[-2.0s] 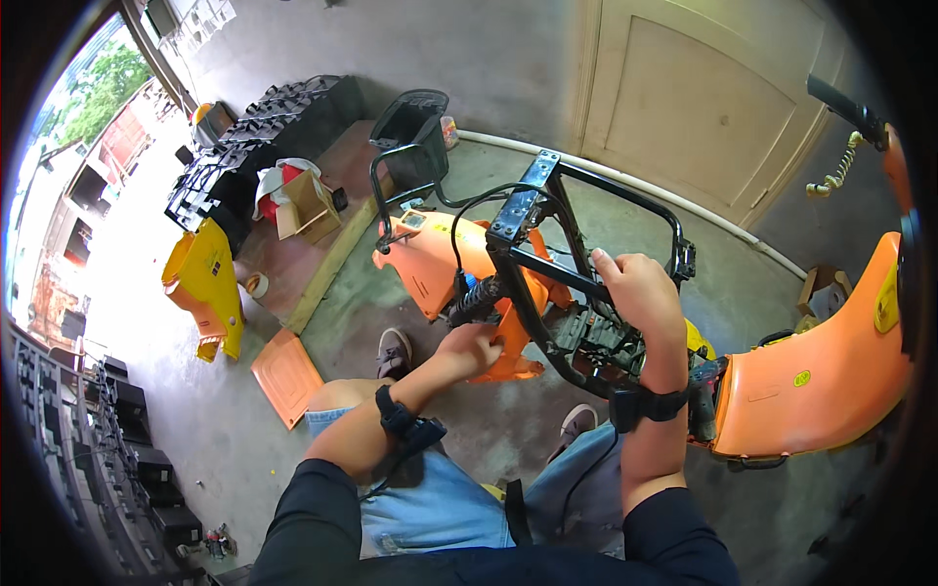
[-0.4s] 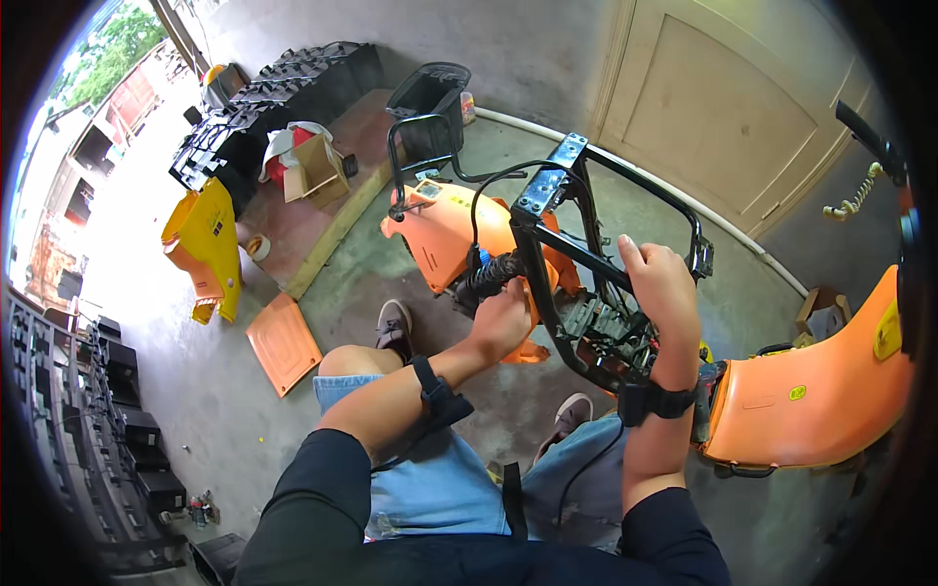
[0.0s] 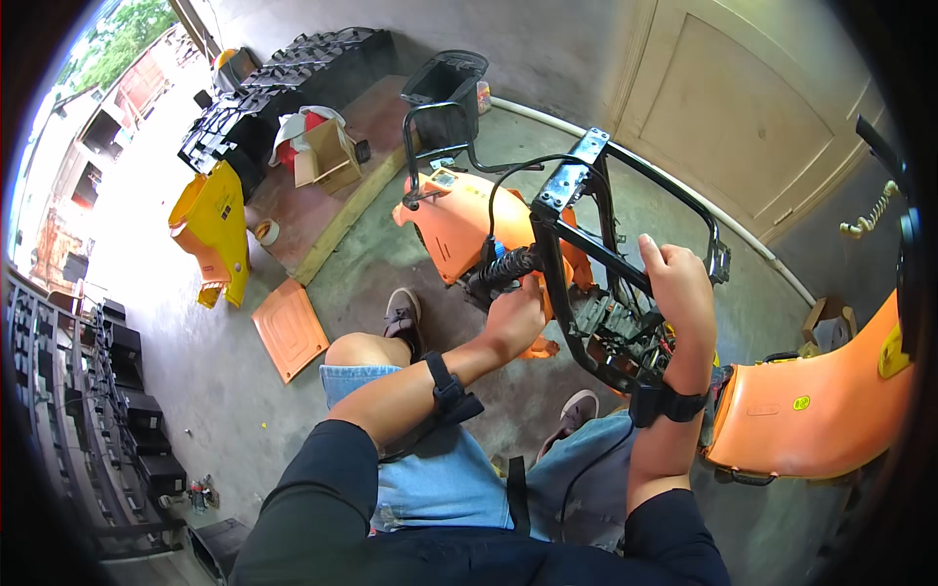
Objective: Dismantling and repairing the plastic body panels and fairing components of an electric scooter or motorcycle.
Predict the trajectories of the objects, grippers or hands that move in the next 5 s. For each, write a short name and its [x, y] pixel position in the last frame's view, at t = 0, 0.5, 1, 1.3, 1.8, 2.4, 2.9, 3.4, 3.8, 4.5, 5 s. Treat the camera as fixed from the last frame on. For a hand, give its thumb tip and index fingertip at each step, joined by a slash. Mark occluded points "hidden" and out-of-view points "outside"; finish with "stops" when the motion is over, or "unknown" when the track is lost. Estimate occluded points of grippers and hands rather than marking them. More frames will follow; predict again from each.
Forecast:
orange plastic fairing with prongs: [548, 305] [535, 302] [533, 308] [535, 306] [541, 310] [539, 324] [535, 332] [529, 356] [543, 351] [287, 391] [132, 432]
left hand: [539, 294]/[530, 285] [538, 299]/[532, 292] [540, 301]/[534, 294] [546, 293]/[536, 293] [544, 296]/[536, 295] [538, 288]/[530, 287] [519, 348]/[511, 342] [515, 402]/[513, 398] [517, 393]/[516, 393] [223, 325]/[239, 312] [150, 447]/[146, 428]
right hand: [648, 238]/[657, 275] [650, 234]/[661, 271] [653, 235]/[664, 273] [652, 233]/[663, 271] [650, 235]/[664, 275] [650, 235]/[661, 274] [650, 234]/[658, 273] [649, 235]/[660, 272] [647, 237]/[658, 275] [643, 230]/[650, 262] [647, 219]/[661, 244]

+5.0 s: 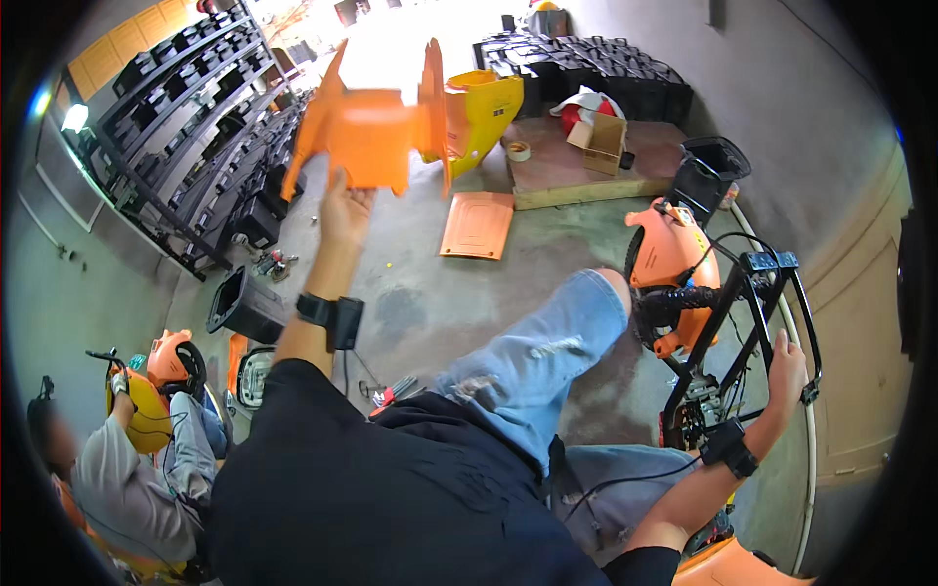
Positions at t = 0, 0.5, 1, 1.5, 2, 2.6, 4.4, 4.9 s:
orange plastic fairing with prongs: [369, 135] [388, 302] [415, 283] [420, 288] [444, 220] [479, 208] stops
teal cordless drill: [728, 517] [728, 517] [728, 517] [728, 517] [728, 517] [728, 517] [728, 517] [706, 518]
left hand: [343, 167]/[352, 157] [360, 295]/[364, 299] [382, 297]/[391, 296] [388, 311]/[396, 307] [426, 237]/[437, 240] [499, 301]/[503, 302] [668, 410]/[663, 419] [663, 403]/[660, 406]
right hand: [785, 332]/[780, 363] [789, 341]/[787, 372] [787, 344]/[785, 377] [787, 339]/[782, 372] [788, 344]/[780, 372] [780, 337]/[773, 357] [737, 482]/[736, 486] [683, 517]/[717, 534]

